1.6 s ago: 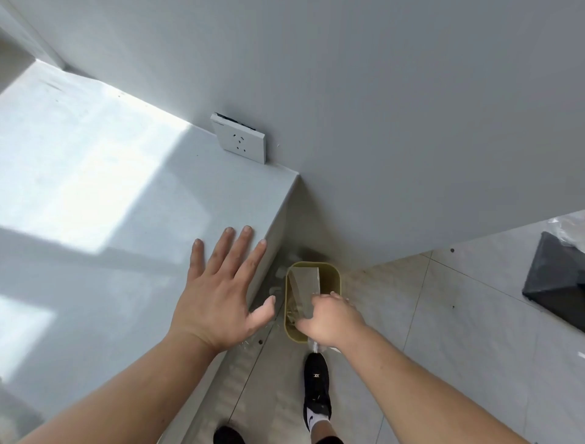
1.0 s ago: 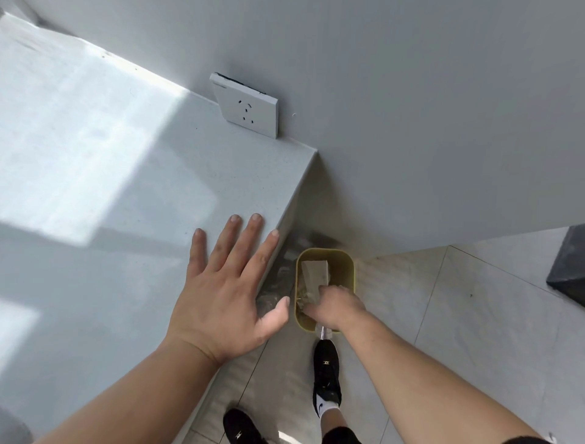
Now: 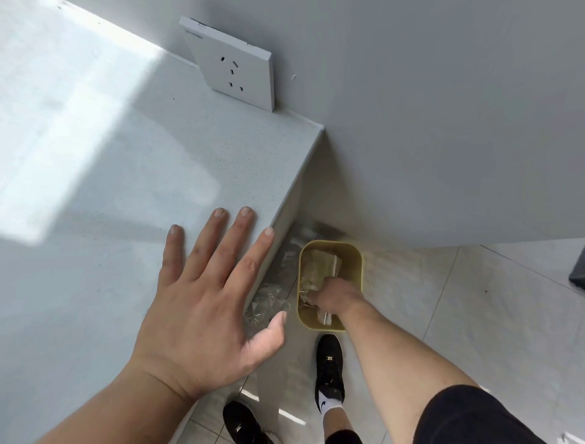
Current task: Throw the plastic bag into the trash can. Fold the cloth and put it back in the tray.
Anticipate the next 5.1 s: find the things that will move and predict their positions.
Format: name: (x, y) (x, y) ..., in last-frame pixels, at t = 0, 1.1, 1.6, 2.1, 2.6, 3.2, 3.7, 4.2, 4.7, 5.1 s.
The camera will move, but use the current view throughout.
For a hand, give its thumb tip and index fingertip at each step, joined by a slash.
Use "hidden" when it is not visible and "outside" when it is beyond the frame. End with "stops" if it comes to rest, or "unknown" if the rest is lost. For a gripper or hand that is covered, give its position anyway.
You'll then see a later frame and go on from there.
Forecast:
left hand: (280, 313)/(262, 230) (280, 312)/(261, 230) (279, 313)/(260, 233) (282, 310)/(262, 230) (284, 311)/(262, 231) (287, 312)/(263, 232) (372, 378)/(306, 195) unknown
right hand: (306, 293)/(323, 293) (315, 304)/(328, 305) (330, 319)/(346, 300) (334, 316)/(349, 284) (339, 310)/(357, 262) (370, 332)/(392, 259) (501, 377)/(526, 225) unknown

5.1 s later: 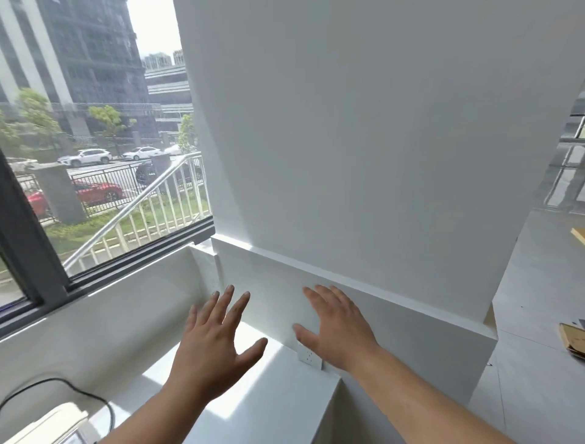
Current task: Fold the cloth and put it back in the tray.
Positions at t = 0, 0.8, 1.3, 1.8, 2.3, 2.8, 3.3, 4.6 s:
left hand: (263, 339)/(245, 289) (109, 390)/(85, 329) outside outside outside outside outside unknown
right hand: (297, 324)/(307, 285) (157, 359)/(175, 306) (54, 438)/(79, 363) outside/(37, 439) outside outside outside outside

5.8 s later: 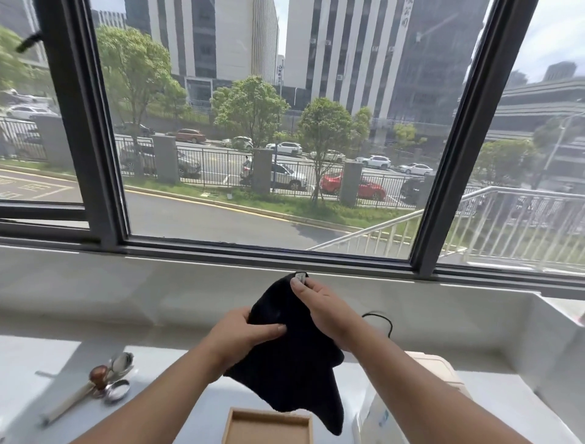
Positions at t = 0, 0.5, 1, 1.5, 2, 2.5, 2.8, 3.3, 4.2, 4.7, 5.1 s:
dark navy cloth: (291, 352) (256, 319) (246, 306) (257, 329) (274, 328) (277, 316) (275, 324) (273, 344) (266, 335) (273, 338) (276, 343)
left hand: (287, 332)/(283, 323) (255, 288)/(266, 287) (237, 267)/(254, 270) (230, 294)/(237, 303) (236, 314)/(240, 299) (227, 309)/(226, 314) (220, 332)/(219, 335) (269, 339)/(272, 330) (261, 291)/(275, 300) (267, 307)/(275, 300) (252, 321)/(263, 310)
right hand: (292, 278)/(281, 288) (271, 316)/(276, 319) (264, 307)/(255, 309) (299, 313)/(313, 295) (325, 319)/(317, 304) (316, 294)/(316, 297) (293, 281)/(293, 283) (267, 292)/(261, 293) (313, 291)/(270, 324) (281, 309)/(273, 308) (295, 322)/(282, 315)

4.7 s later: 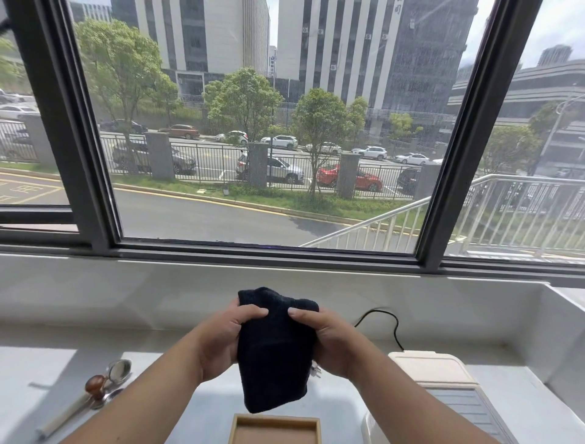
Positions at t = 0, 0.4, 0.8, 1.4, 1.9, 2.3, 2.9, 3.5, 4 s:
dark navy cloth: (276, 348) (279, 353) (281, 337) (277, 336) (277, 338) (277, 345) (282, 369) (278, 412) outside
left hand: (268, 314)/(276, 305) (252, 329)/(264, 316) (246, 323)/(256, 315) (261, 319)/(264, 300) (255, 321)/(257, 296) (257, 327)/(256, 303) (257, 358)/(263, 334) (254, 404)/(261, 375) (252, 440)/(258, 410)
right hand: (284, 315)/(275, 313) (299, 328)/(285, 321) (308, 321)/(296, 313) (304, 306)/(293, 311) (297, 323)/(286, 326) (296, 347)/(288, 321) (303, 366)/(294, 344) (299, 408)/(294, 391) outside/(293, 429)

